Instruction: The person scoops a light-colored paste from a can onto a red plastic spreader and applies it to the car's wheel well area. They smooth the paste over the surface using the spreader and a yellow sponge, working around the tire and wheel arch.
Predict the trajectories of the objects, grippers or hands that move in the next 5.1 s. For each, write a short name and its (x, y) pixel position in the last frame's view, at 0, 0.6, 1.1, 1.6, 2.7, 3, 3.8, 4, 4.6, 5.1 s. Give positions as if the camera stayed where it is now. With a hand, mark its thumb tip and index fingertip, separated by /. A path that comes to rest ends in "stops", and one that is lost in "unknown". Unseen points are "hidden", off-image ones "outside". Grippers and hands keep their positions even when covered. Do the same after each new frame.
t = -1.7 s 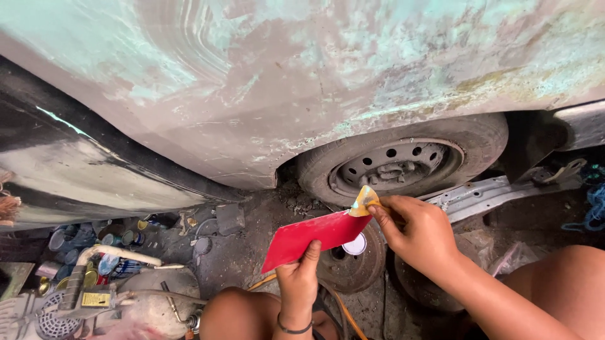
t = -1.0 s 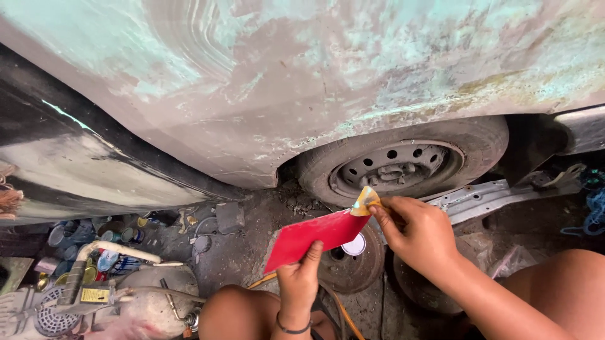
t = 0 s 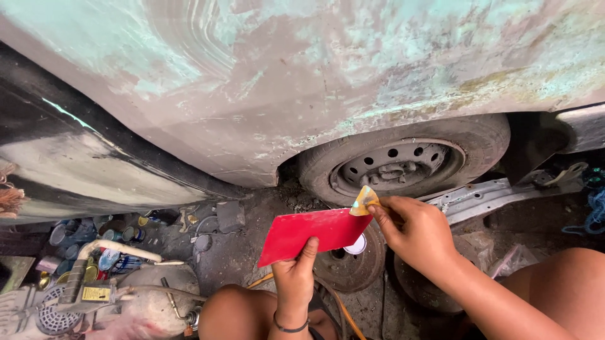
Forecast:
red plastic spreader: (313, 233) (303, 232) (294, 238) (308, 241) (317, 242) (318, 256) (277, 265) (281, 265) (328, 261) (329, 234)
small yellow putty scraper: (365, 201) (376, 205) (370, 216) (361, 225) (349, 245) (352, 232) (311, 308) (308, 304) (331, 228) (387, 191)
left hand: (317, 240)/(311, 228) (301, 237)/(290, 224) (289, 242)/(279, 232) (312, 243)/(310, 236) (309, 239)/(295, 223) (297, 237)/(279, 208) (261, 244)/(258, 212) (266, 243)/(262, 213) (301, 227)/(312, 227) (306, 230)/(301, 219)
right hand: (373, 211)/(377, 208) (383, 210)/(384, 219) (379, 218)/(381, 222) (368, 226)/(372, 232) (353, 244)/(360, 257) (359, 233)/(357, 230) (327, 322)/(312, 303) (324, 318)/(311, 300) (347, 246)/(337, 222) (401, 208)/(403, 186)

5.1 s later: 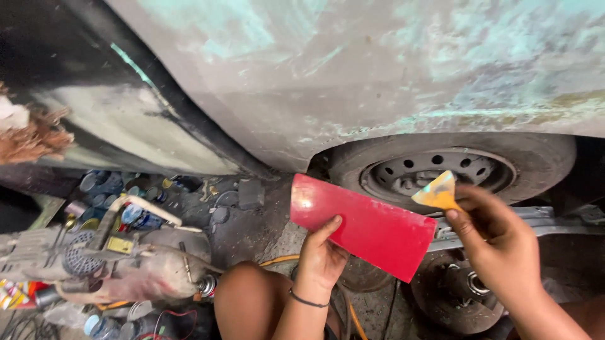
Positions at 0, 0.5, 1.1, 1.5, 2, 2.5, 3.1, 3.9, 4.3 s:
red plastic spreader: (363, 227) (353, 218) (352, 219) (354, 220) (352, 222) (335, 226) (336, 235) (342, 214) (335, 225)
small yellow putty scraper: (439, 194) (418, 204) (414, 206) (411, 208) (407, 211) (444, 191) (411, 207) (407, 209) (415, 203)
left hand: (340, 218)/(336, 206) (341, 221)/(325, 197) (344, 225)/(326, 199) (347, 227)/(335, 204) (347, 231)/(333, 205) (331, 234)/(322, 219) (344, 240)/(340, 228) (335, 224)/(319, 199) (328, 232)/(318, 211)
right hand: (452, 214)/(458, 192) (436, 216)/(432, 206) (436, 214)/(426, 207) (433, 216)/(424, 205) (434, 217)/(424, 206) (457, 203)/(452, 188) (426, 213)/(426, 207) (432, 220)/(423, 209) (442, 211)/(435, 203)

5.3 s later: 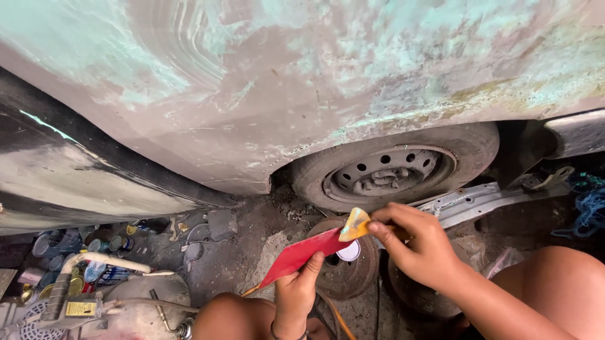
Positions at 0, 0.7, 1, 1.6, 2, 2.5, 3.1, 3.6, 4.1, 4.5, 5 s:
red plastic spreader: (302, 253) (300, 245) (281, 245) (316, 243) (321, 246) (316, 252) (305, 254) (306, 253) (294, 236) (292, 239) (286, 237)
small yellow putty scraper: (356, 225) (361, 224) (370, 216) (369, 229) (377, 240) (385, 233) (379, 218) (381, 211) (365, 214) (368, 214) (393, 195)
left hand: (318, 254)/(318, 243) (296, 252)/(281, 231) (280, 255)/(265, 239) (303, 250)/(289, 225) (308, 253)/(296, 228) (306, 260)/(298, 243) (309, 258)/(306, 247) (307, 259)/(302, 247) (289, 245)/(276, 225) (285, 247)/(274, 227) (277, 247)/(267, 227)
right hand: (372, 225)/(370, 223) (386, 229)/(376, 218) (389, 223)/(386, 211) (391, 229)/(382, 226) (390, 233)/(390, 237) (398, 228)/(396, 230) (398, 221)/(395, 212) (403, 222)/(403, 210) (394, 220)/(378, 216) (398, 217)/(381, 215) (409, 205)/(406, 198)

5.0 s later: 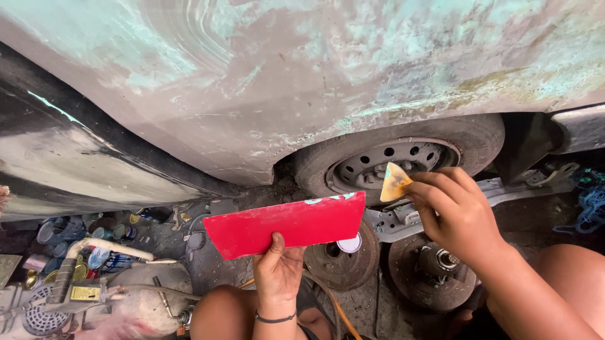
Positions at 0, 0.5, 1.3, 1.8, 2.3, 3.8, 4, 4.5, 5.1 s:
red plastic spreader: (287, 225) (299, 232) (308, 225) (296, 230) (309, 234) (346, 198) (347, 191) (351, 201) (359, 213)
small yellow putty scraper: (394, 183) (373, 194) (381, 187) (379, 189) (373, 194) (421, 162) (415, 157) (408, 179) (414, 197)
left hand: (278, 234)/(269, 215) (295, 240)/(286, 222) (302, 234)/(286, 213) (291, 238)/(273, 216) (307, 243)/(292, 222) (344, 205)/(332, 185) (347, 197)/(338, 180) (351, 207)/(341, 188) (360, 221)/(347, 201)
right hand: (410, 194)/(408, 187) (396, 203)/(383, 193) (396, 200)/(393, 189) (397, 197)/(391, 191) (390, 203)/(385, 197) (432, 171)/(434, 168) (429, 167)/(427, 162) (424, 191)/(419, 183) (425, 211)/(423, 206)

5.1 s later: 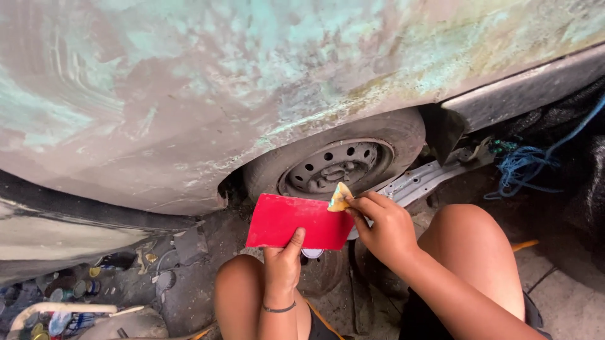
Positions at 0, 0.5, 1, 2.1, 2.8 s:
red plastic spreader: (301, 222) (288, 224) (286, 218) (287, 236) (270, 238)
small yellow putty scraper: (340, 198) (344, 193) (321, 190) (323, 220) (314, 221)
left hand: (302, 230)/(289, 213) (282, 230)/(267, 215) (282, 224)/(273, 211) (264, 218)/(252, 210) (244, 238)/(226, 234)
right hand: (352, 209)/(349, 205) (357, 205)/(353, 198) (334, 201)/(328, 192) (332, 218)/(323, 220) (326, 228)/(329, 235)

